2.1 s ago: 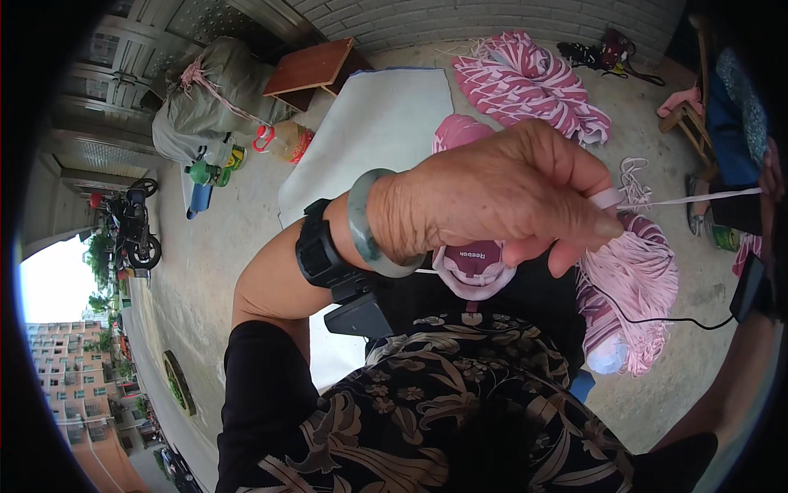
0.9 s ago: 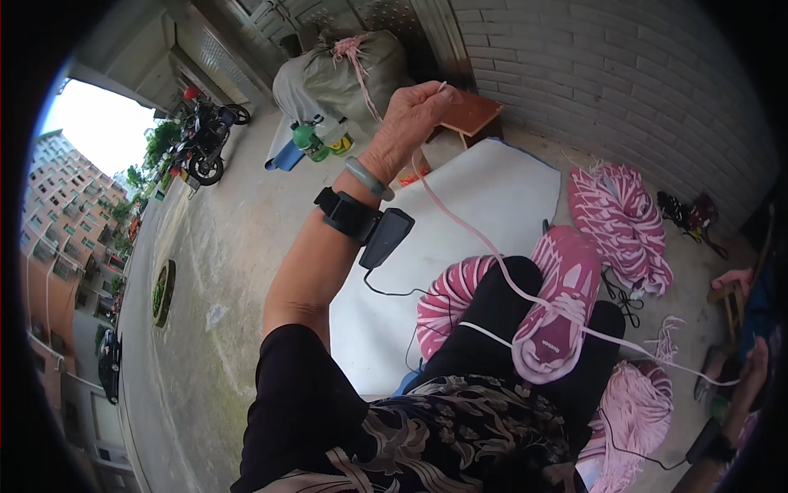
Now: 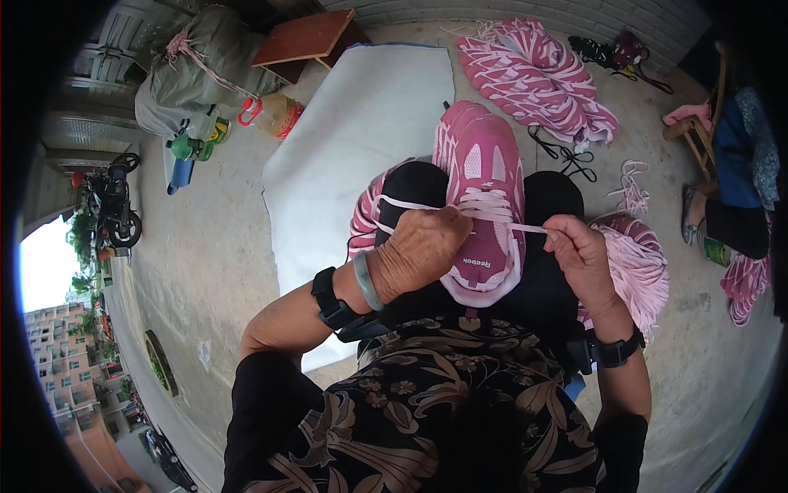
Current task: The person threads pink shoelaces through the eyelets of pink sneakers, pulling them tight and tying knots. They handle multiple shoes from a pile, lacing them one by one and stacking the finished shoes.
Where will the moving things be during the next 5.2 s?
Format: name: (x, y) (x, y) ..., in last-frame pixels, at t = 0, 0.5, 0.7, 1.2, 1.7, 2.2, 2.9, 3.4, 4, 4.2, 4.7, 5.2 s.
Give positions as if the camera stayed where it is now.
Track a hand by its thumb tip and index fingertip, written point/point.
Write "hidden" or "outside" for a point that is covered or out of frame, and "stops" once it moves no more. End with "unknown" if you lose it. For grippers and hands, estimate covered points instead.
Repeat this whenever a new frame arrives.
left hand: (459, 236)/(462, 228) (466, 230)/(458, 229) (474, 237)/(465, 233) (467, 235)/(467, 230) (475, 229)/(475, 212) (442, 217)/(444, 195) (438, 213)/(470, 179) (439, 225)/(444, 213) (465, 245)/(472, 232) (460, 244)/(474, 232) (464, 239)/(474, 228) (478, 233)/(477, 222)
right hand: (554, 232)/(548, 229) (546, 233)/(542, 230) (548, 231)/(542, 231) (498, 242)/(498, 230) (497, 235)/(491, 225) (610, 257)/(612, 254) (607, 258)/(603, 249) (621, 230)/(620, 206) (511, 246)/(508, 230) (507, 243)/(505, 232) (507, 241)/(507, 234) (497, 235)/(501, 231)

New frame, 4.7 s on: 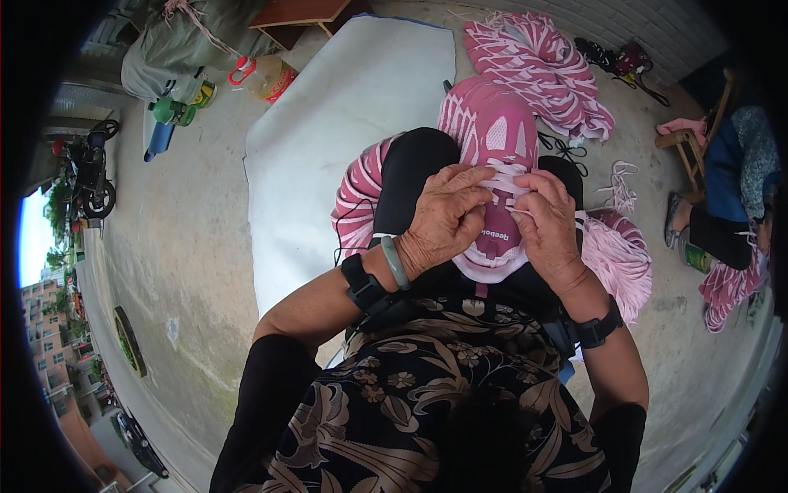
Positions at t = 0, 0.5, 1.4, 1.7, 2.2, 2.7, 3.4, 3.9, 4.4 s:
light pink shoelace: (505, 181) (504, 178) (500, 187) (524, 196) (535, 206) (530, 190) (498, 191) (506, 189) (509, 189)
left hand: (476, 210)/(488, 198) (489, 205)/(491, 193) (340, 172)/(332, 163) (507, 220)/(516, 192) (517, 206)/(524, 199) (515, 195)/(519, 188) (447, 195)/(452, 174) (457, 200)/(457, 193) (454, 198)/(456, 192)
right hand: (518, 216)/(521, 208) (507, 210)/(513, 206) (550, 196)/(555, 181) (563, 215)/(570, 192) (553, 221)/(549, 195) (544, 216)/(539, 198) (630, 311)/(630, 299) (556, 226)/(545, 207) (570, 224)/(571, 216)

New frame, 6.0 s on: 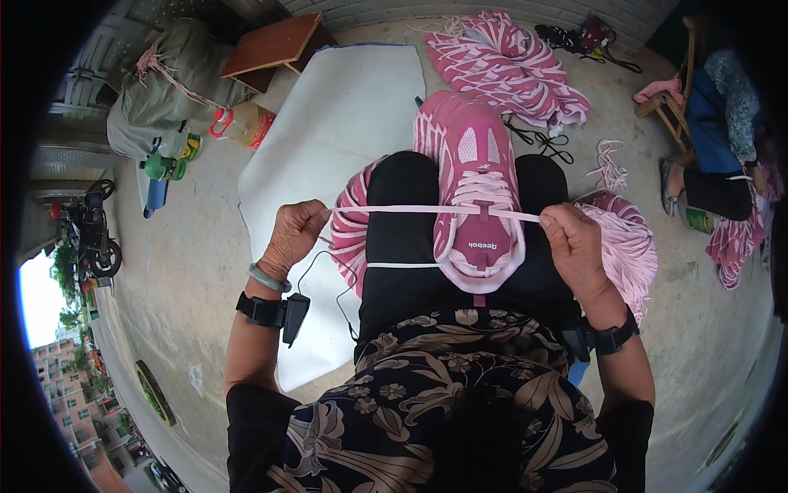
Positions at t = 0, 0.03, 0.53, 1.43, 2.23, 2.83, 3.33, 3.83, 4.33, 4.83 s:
left hand: (326, 212)/(320, 221) (325, 210)/(319, 219) (328, 223)/(324, 232) (466, 215)/(469, 188) (483, 227)/(481, 183) (349, 245)/(353, 218) (214, 233)/(212, 228) (324, 228)/(326, 248) (432, 182)/(436, 198) (418, 198)/(426, 206)
right hand: (541, 220)/(544, 219) (547, 211)/(550, 212) (543, 214)/(544, 213) (504, 215)/(505, 193) (498, 213)/(497, 182) (589, 243)/(581, 222) (711, 235)/(709, 218) (608, 221)/(605, 235) (526, 191)/(521, 184) (524, 204)/(524, 202)

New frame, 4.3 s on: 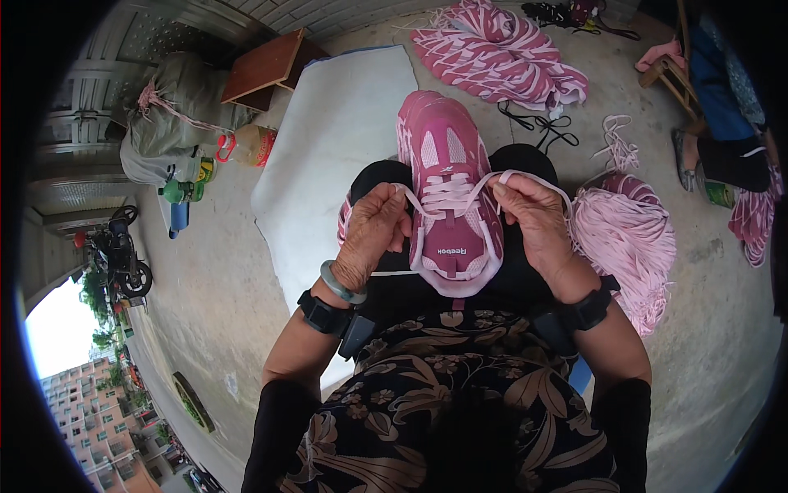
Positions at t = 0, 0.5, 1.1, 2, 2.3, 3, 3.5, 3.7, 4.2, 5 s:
light pink shoelace: (448, 197) (449, 199) (457, 200) (459, 199) (460, 197) (446, 187) (473, 189) (464, 193) (448, 203) (469, 204)
left hand: (402, 192)/(410, 207) (388, 210)/(398, 217) (411, 214)/(413, 225) (432, 221)/(419, 213) (454, 247)/(419, 205) (425, 233)/(424, 208) (425, 232)/(414, 214) (403, 213)/(390, 192) (397, 205)/(403, 201) (468, 232)/(467, 218)
right hand: (498, 189)/(493, 182) (498, 203)/(499, 201) (502, 211)/(510, 209) (505, 225)/(504, 204) (509, 208)/(508, 192) (439, 229)/(437, 225) (629, 280)/(631, 283) (595, 257)/(598, 241) (520, 249)/(523, 239) (482, 248)/(492, 203)

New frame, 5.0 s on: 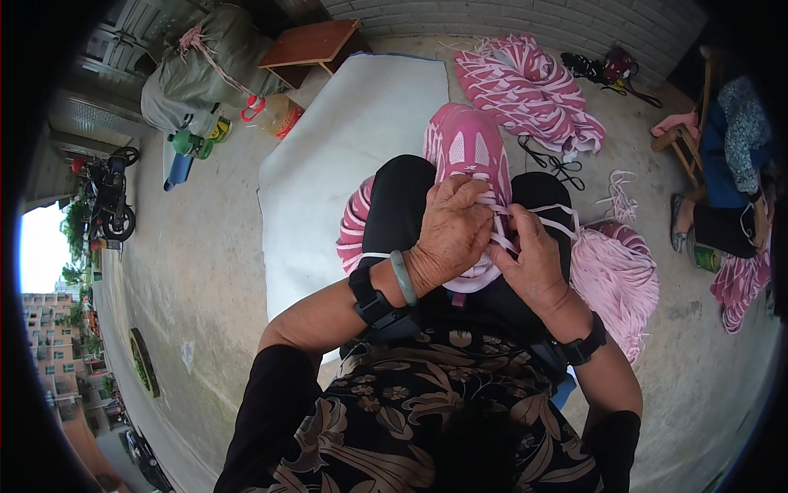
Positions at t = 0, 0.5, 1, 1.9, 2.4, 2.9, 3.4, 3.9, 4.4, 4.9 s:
pink sneaker upper: (474, 191) (471, 193) (476, 202) (476, 202) (476, 202) (476, 202) (476, 202) (476, 202) (480, 203) (469, 206)
light pink shoelace: (492, 203) (495, 204) (472, 201) (465, 204) (477, 199) (473, 199) (474, 198) (479, 200) (486, 198) (475, 201)
left hand: (487, 229)/(489, 216) (483, 222)/(488, 214) (265, 249)/(263, 247) (215, 230)/(221, 225) (250, 146)/(251, 157) (405, 205)/(413, 214) (399, 202)/(405, 215) (429, 213)/(424, 213) (445, 209)/(438, 206) (452, 207)/(444, 203)
right hand: (494, 248)/(513, 207) (499, 246)/(515, 201) (529, 268)/(533, 255) (684, 286)/(685, 285) (694, 168)/(694, 183) (520, 221)/(516, 222) (512, 219)/(510, 220) (516, 229)/(521, 226) (531, 230)/(532, 224) (489, 243)/(491, 235)

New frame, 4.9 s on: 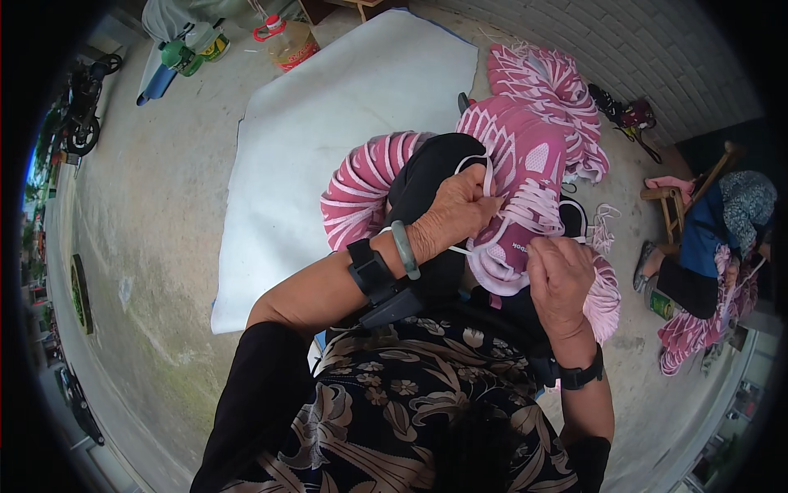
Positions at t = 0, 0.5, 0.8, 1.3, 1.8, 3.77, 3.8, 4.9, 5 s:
left hand: (501, 203)/(496, 197) (491, 201)/(483, 193) (491, 200)/(482, 193) (469, 167)/(476, 178) (515, 215)/(515, 213) (492, 207)/(496, 209) (491, 208)/(495, 210) (520, 264)/(530, 258) (523, 256)/(533, 246)
right hand: (534, 251)/(541, 246) (509, 232)/(514, 223) (511, 227)/(512, 225) (576, 307)/(580, 307) (582, 309)/(594, 299) (564, 292)/(565, 290) (572, 294)/(572, 291) (575, 259)/(567, 271) (561, 254)/(553, 261)

